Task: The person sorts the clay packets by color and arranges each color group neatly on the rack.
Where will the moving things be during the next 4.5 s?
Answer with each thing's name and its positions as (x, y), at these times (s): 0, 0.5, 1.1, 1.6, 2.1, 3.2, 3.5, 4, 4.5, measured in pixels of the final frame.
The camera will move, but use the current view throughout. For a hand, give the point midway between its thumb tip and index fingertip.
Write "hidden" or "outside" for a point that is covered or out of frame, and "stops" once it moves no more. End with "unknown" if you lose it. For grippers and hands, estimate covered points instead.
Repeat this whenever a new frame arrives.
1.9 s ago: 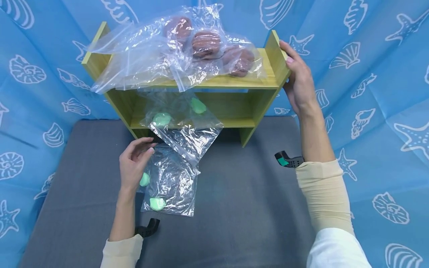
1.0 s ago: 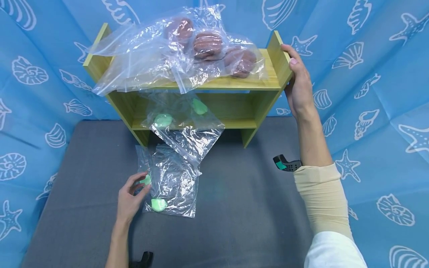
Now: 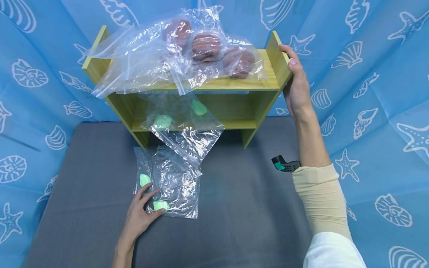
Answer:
clear zip bag with green clay: (173, 187) (174, 188) (174, 186) (174, 183) (174, 185) (221, 181) (233, 171) (238, 143) (229, 126)
left hand: (166, 200) (170, 205) (169, 203) (168, 196) (168, 196) (218, 181) (229, 170) (238, 143) (233, 118)

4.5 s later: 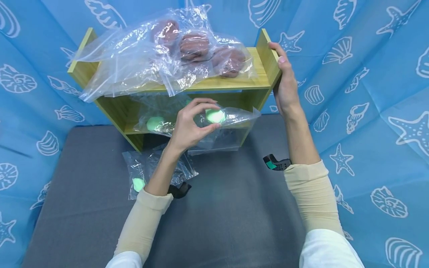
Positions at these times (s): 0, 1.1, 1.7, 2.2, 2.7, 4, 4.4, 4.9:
clear zip bag with green clay: (221, 125) (222, 118) (225, 117) (225, 118) (223, 120) stops
left hand: (224, 117) (223, 103) (226, 103) (224, 102) (213, 117) (151, 158) (144, 168) (142, 175)

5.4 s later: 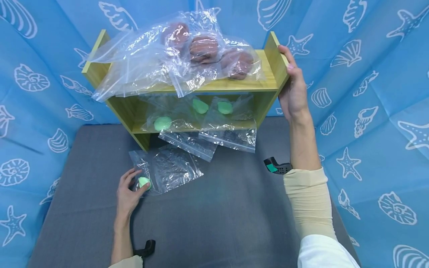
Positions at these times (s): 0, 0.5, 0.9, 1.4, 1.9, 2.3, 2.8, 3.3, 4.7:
clear zip bag with green clay: (165, 170) (164, 170) (165, 170) (164, 171) (162, 169) (158, 168) (146, 164) (141, 152) (170, 122)
left hand: (149, 178) (150, 178) (151, 179) (150, 178) (150, 179) (147, 177) (140, 176) (144, 161) (178, 104)

